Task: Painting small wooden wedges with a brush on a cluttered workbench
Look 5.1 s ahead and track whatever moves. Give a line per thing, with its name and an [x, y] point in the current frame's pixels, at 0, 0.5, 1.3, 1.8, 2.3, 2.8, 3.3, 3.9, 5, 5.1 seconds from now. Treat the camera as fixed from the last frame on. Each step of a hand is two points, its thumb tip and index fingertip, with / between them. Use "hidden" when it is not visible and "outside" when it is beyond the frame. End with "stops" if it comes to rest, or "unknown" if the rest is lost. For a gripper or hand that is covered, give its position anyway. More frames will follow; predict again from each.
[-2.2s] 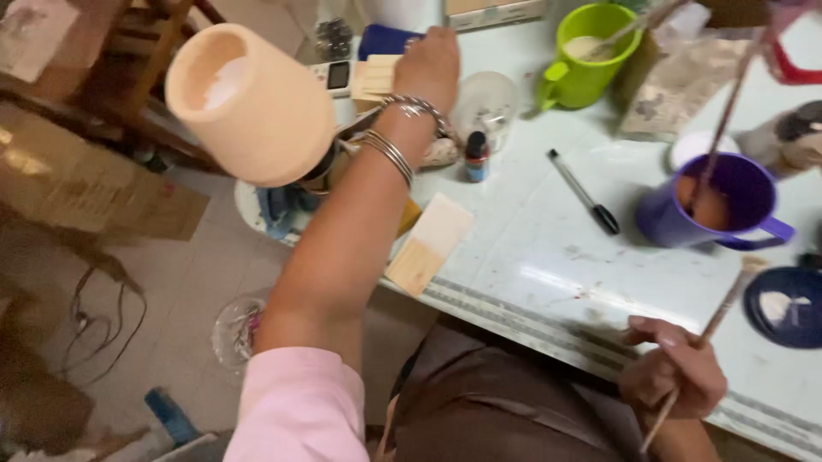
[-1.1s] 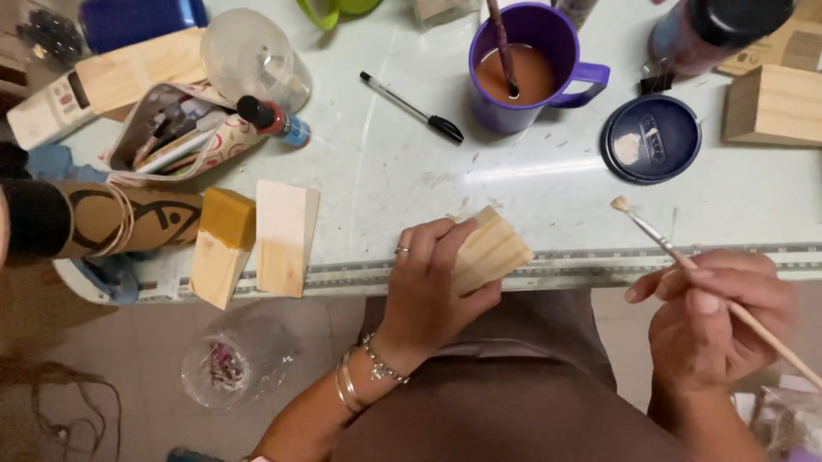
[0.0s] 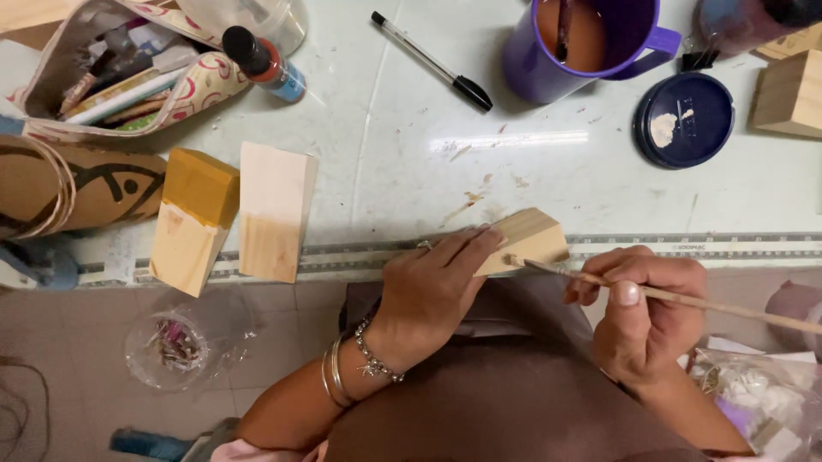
thin paintbrush with pale wooden handle: [674, 298] [698, 292] [716, 263] [719, 266] [720, 255] [719, 253] [679, 262] [650, 337] [600, 319] [600, 317]
left hand: [477, 272]/[494, 234] [469, 273]/[493, 233] [483, 260]/[503, 231] [493, 257]/[497, 235] [486, 261]/[496, 236] [489, 260]/[494, 230] [494, 255]/[492, 231] [497, 257]/[491, 231] [492, 254]/[490, 233] [488, 254]/[490, 233]
right hand: [621, 275]/[597, 305] [646, 307]/[639, 282] [695, 238]/[706, 251] [678, 233]/[678, 250] [674, 222]/[687, 242] [687, 222]/[648, 248] [620, 244]/[616, 247] [626, 294]/[591, 288] [576, 286]/[588, 304] [578, 290]/[582, 300]

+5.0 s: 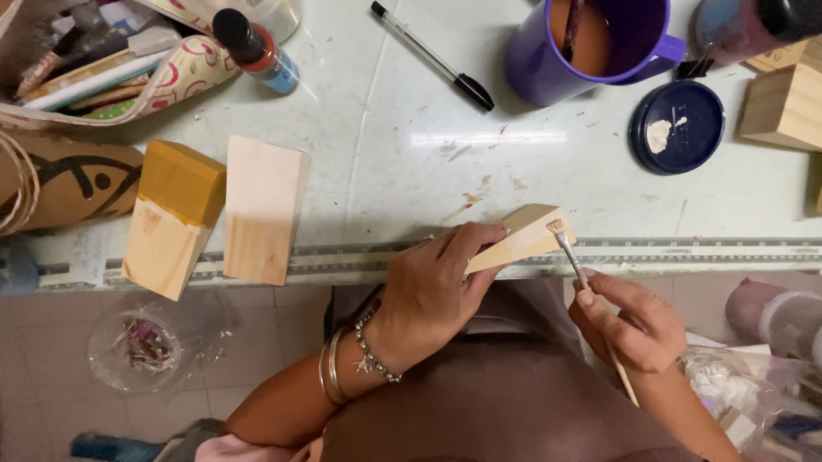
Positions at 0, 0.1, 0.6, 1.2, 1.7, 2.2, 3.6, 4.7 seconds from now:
thin paintbrush with pale wooden handle: [598, 321] [599, 319] [643, 329] [742, 313] [717, 317] [679, 341] [631, 359] [661, 306]
left hand: [495, 255]/[496, 234] [492, 255]/[496, 235] [493, 256]/[497, 233] [492, 259]/[508, 249] [487, 255]/[509, 244] [496, 252]/[509, 246] [489, 257]/[507, 244] [494, 252]/[497, 226]
right hand: [575, 287]/[587, 305] [577, 292]/[582, 302] [624, 318]/[623, 295] [731, 312]/[719, 296] [677, 282]/[645, 282] [630, 315]/[609, 315] [590, 329]/[606, 345] [625, 268]/[634, 282]

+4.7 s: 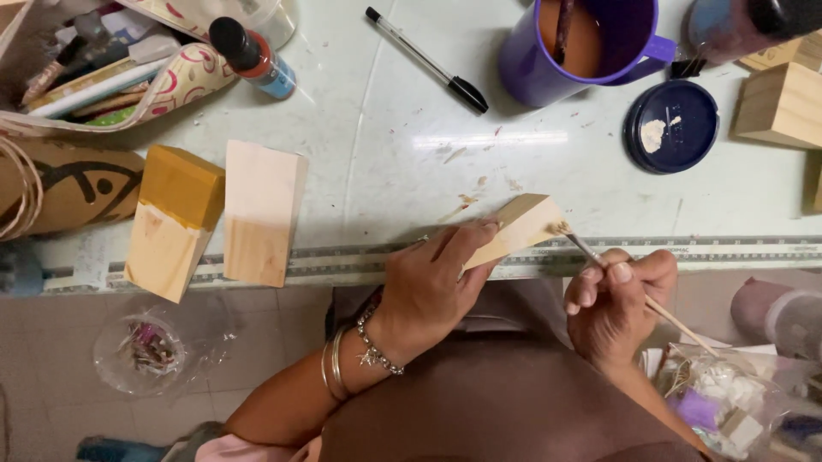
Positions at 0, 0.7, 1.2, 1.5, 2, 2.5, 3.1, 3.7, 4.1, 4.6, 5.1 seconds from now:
thin paintbrush with pale wooden handle: [655, 305] [644, 310] [629, 321] [713, 314] [670, 353] [707, 332] outside [815, 106] [783, 108] [687, 326] [684, 341]
left hand: [488, 253]/[490, 228] [496, 249]/[491, 230] [496, 251]/[494, 233] [494, 247]/[490, 236] [486, 256]/[497, 239] stops
right hand: [619, 268]/[628, 281] [630, 279]/[639, 284] [597, 283]/[611, 286] [673, 290]/[663, 284] [583, 308]/[566, 307] [620, 279]/[610, 303] [769, 107]/[754, 115] [750, 115]/[725, 120] [745, 115]/[727, 119] [628, 299]/[603, 293] [617, 305]/[607, 301]

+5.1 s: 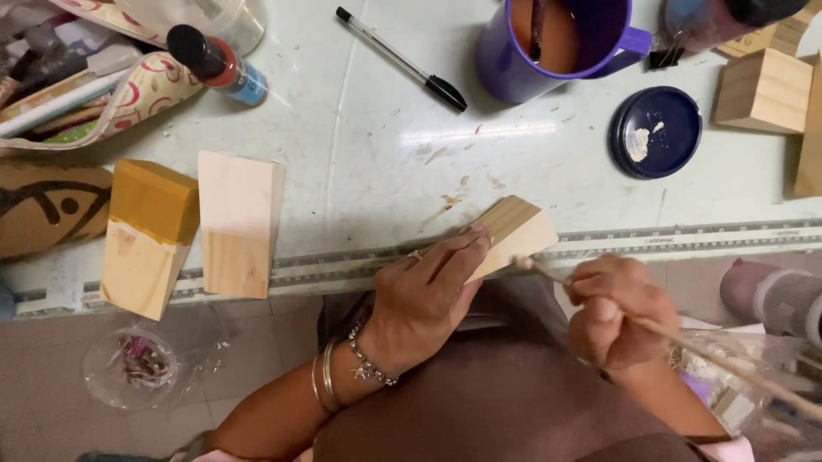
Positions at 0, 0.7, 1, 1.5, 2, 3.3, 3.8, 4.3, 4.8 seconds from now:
thin paintbrush with pale wooden handle: [670, 335] [694, 310] [680, 318] [704, 293] [714, 266] [695, 310] [665, 335] [679, 316] [719, 262]
right hand: [603, 301]/[593, 297] [631, 272]/[602, 273] [609, 272]/[597, 263] [656, 265]/[617, 274] [659, 237]/[632, 237] [622, 263]/[599, 275] [573, 273]/[562, 282] [596, 252]/[601, 257] [676, 224]/[649, 239]

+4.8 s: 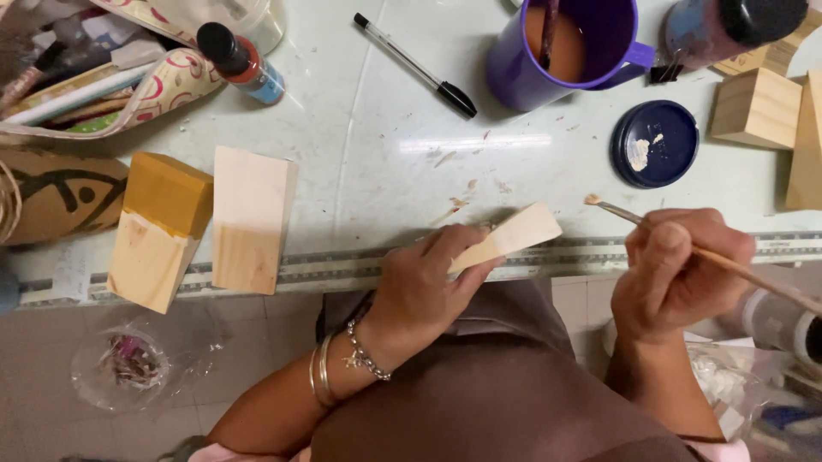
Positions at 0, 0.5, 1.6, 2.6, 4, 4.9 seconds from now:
wooden wedge block: [511, 236] [509, 236] [512, 221] [491, 219] stops
thin paintbrush with pale wooden handle: [719, 261] [749, 275] [697, 123] [726, 110] stops
plastic pouch of cream paint: hidden hidden outside hidden [673, 263] [681, 247]
left hand: [492, 259]/[482, 234] [497, 247]/[484, 220] [506, 274]/[478, 207] [492, 263]/[462, 223] [663, 243]/[636, 254] [665, 206]/[659, 223]
right hand: [677, 226]/[650, 241] [750, 262]/[734, 270] [696, 128]/[700, 108] unknown

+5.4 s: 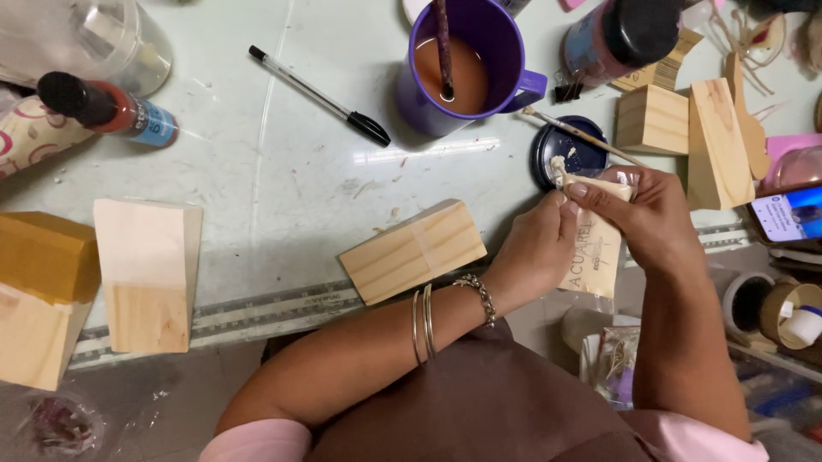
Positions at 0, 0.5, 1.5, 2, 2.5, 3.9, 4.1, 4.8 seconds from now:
wooden wedge block: [412, 250] [412, 250] [412, 250] [420, 250] [435, 252] [440, 237] [441, 236] [447, 259]
thin paintbrush with pale wooden handle: [593, 141] [593, 141] [593, 141] [600, 132] [741, 282] [711, 223] [715, 291] [647, 370]
plastic pouch of cream paint: [596, 239] [610, 248] [543, 39] [559, 52] stops
left hand: [570, 201]/[571, 222] [592, 224]/[574, 234] [365, 367]/[351, 337] [412, 313]/[358, 246] [416, 296]/[390, 253] [415, 259]/[438, 242] [413, 258]/[434, 245] [423, 281]/[438, 274]
right hand: [574, 192]/[576, 186] [607, 195]/[620, 189] [535, 71]/[583, 19] [605, 134]/[600, 132] [748, 226]/[739, 207] [678, 195]/[674, 199] [683, 275]/[662, 264] [603, 340]/[577, 334]

